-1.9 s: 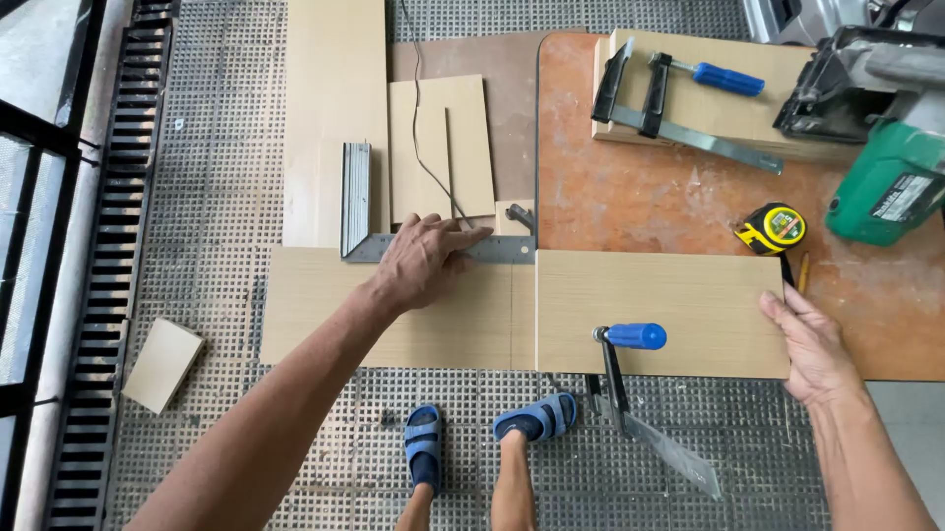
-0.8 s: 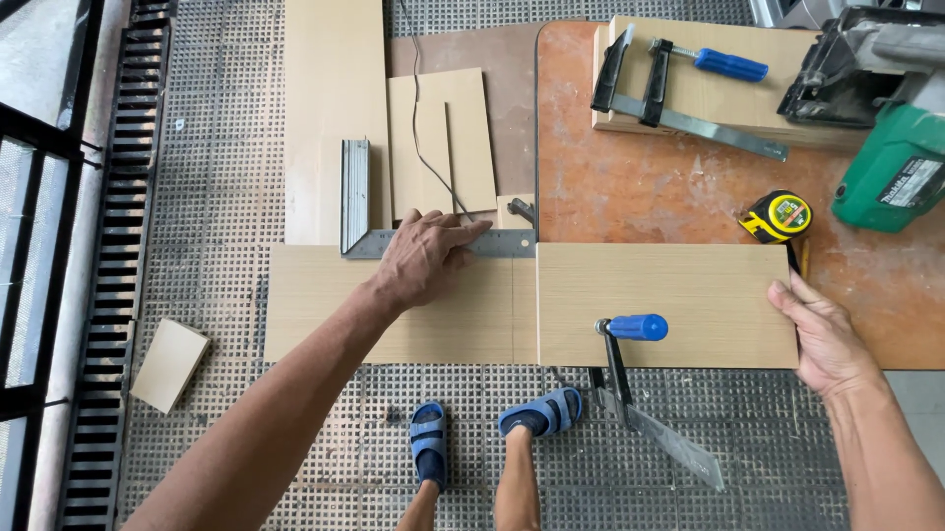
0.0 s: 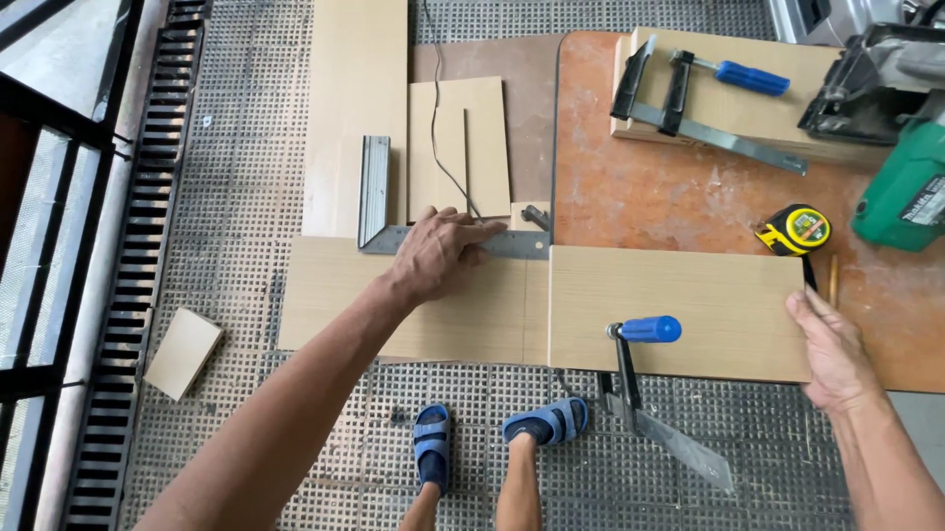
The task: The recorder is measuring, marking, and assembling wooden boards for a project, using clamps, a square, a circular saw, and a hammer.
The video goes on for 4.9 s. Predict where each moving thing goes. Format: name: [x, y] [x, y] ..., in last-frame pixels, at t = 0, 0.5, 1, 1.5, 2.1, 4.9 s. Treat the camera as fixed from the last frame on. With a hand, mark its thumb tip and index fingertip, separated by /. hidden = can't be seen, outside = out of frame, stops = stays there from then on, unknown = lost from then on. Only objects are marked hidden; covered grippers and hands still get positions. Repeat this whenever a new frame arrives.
metal try square: [390, 240] [388, 306] [401, 335] [405, 336] [411, 338] [360, 314]
left hand: [484, 255]/[502, 226] [485, 319]/[499, 293] [503, 351]/[516, 317] [511, 354]/[523, 318] [512, 356]/[525, 320] [450, 325]/[473, 301]
right hand: [794, 297]/[778, 279] [790, 288]/[779, 278] [788, 290]/[776, 280] [797, 322]/[792, 303] [880, 324]/[854, 320] unknown

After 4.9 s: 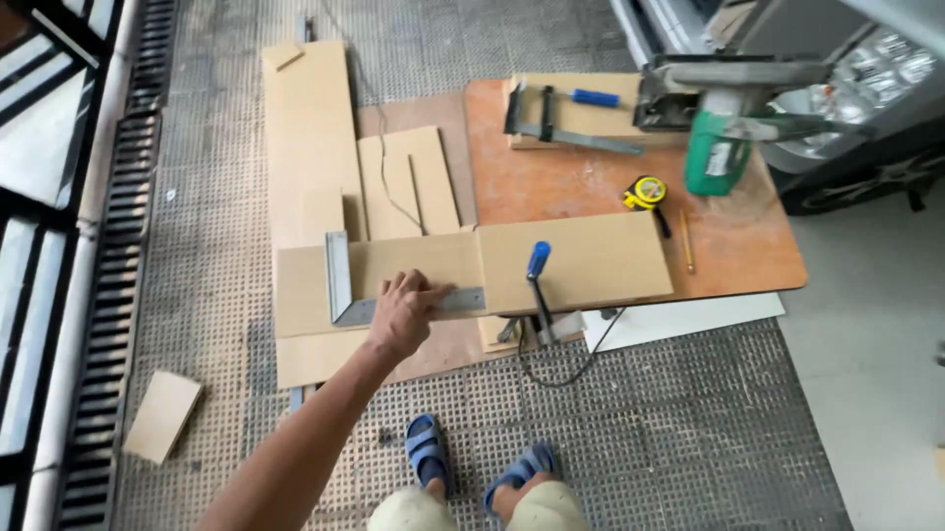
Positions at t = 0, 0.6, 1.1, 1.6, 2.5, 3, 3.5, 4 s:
metal try square: [362, 311] [369, 308] [368, 310] [374, 312] [374, 311] [373, 312] [378, 310] [382, 308]
claw hammer with wooden handle: hidden [745, 356] [731, 349] [742, 377] [738, 350] [725, 353] [723, 355] [735, 418]
left hand: [433, 312]/[449, 291] [440, 311]/[457, 288] [443, 311]/[458, 289] [449, 312]/[458, 291] stops

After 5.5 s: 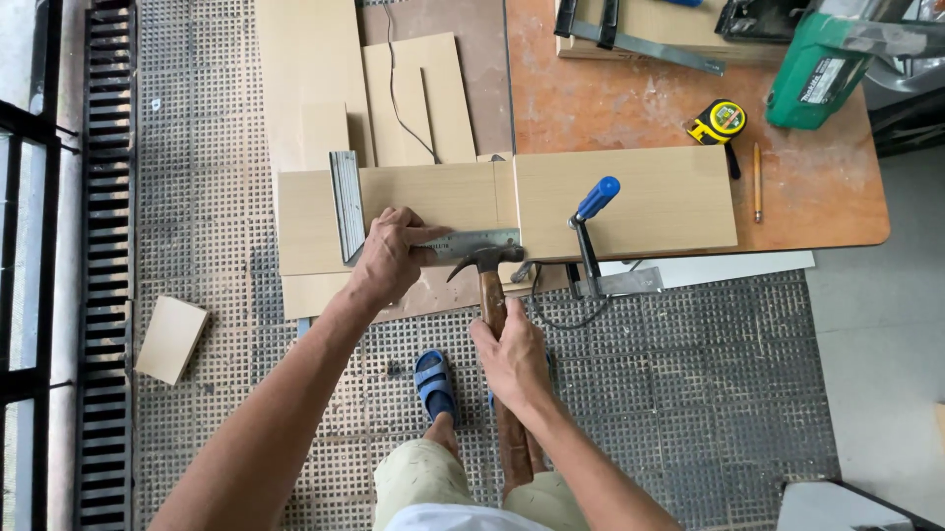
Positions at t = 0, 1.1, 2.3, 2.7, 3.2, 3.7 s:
claw hammer with wooden handle: [501, 347] [779, 310] [769, 321] [766, 322] [776, 321] [775, 320]
left hand: [436, 255]/[449, 230] [428, 250]/[442, 228] [424, 252]/[440, 229] [424, 253]/[441, 228] [416, 254]/[431, 231] [417, 252]/[432, 228]
right hand: [476, 322]/[489, 320] [792, 249]/[762, 267] [766, 261]/[742, 285] [763, 263]/[738, 285] [778, 261]/[758, 284] [774, 258]/[755, 282]

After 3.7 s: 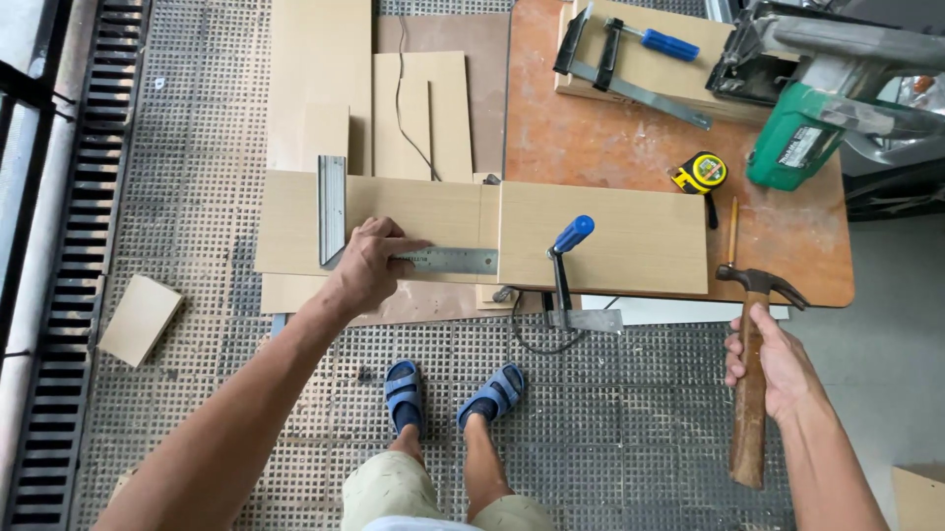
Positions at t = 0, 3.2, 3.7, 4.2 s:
metal try square: [350, 257] [313, 224] [328, 169] [341, 182]
claw hammer with wooden handle: [753, 366] hidden hidden [774, 353]
left hand: [412, 267]/[430, 244] [386, 227]/[397, 207] [405, 186]/[414, 162] [418, 198]/[421, 168]

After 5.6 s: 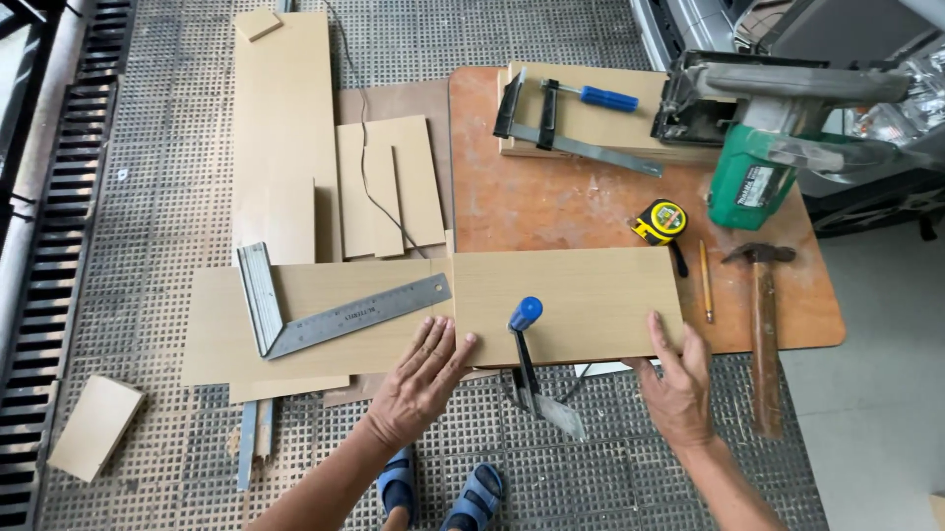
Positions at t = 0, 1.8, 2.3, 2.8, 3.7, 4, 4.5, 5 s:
metal try square: [307, 332] [338, 265] [337, 257] [333, 311] [340, 337] [340, 335] [330, 328] [495, 215]
left hand: [460, 366]/[471, 333] [385, 254]/[421, 242] [388, 248]/[421, 238] [405, 311]/[426, 293] [412, 342]/[429, 314] [410, 345]/[426, 312] [397, 334]/[414, 299] [557, 222]/[580, 203]

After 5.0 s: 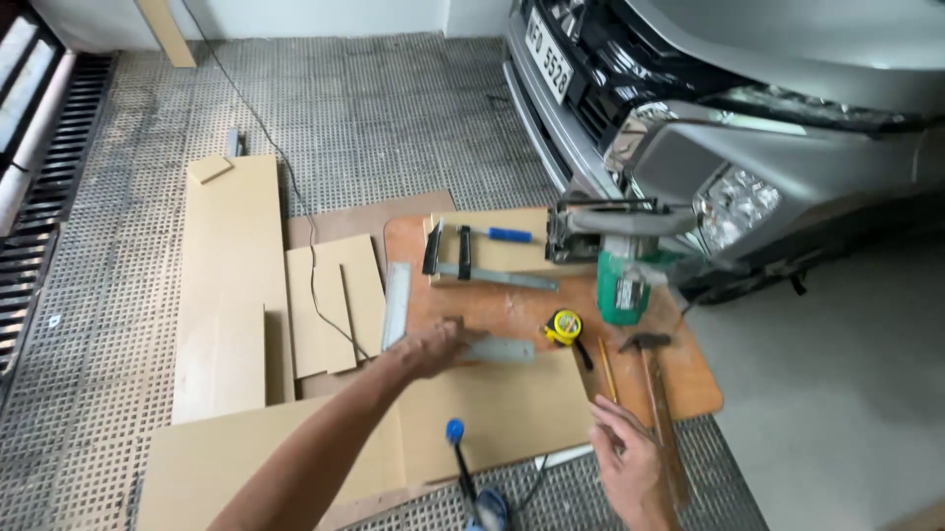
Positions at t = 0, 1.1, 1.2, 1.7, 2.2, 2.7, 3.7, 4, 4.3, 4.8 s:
metal try square: [418, 344] [444, 341] stops
F-clamp with blue handle: [467, 265] [468, 221] [473, 217] [559, 444] outside [559, 490] stops
right hand: [594, 429]/[594, 407] [465, 237]/[447, 216] [481, 240]/[458, 217] [599, 524]/[577, 475] [598, 515]/[603, 502] [541, 464]/[531, 458] [552, 446]/[552, 428] stops

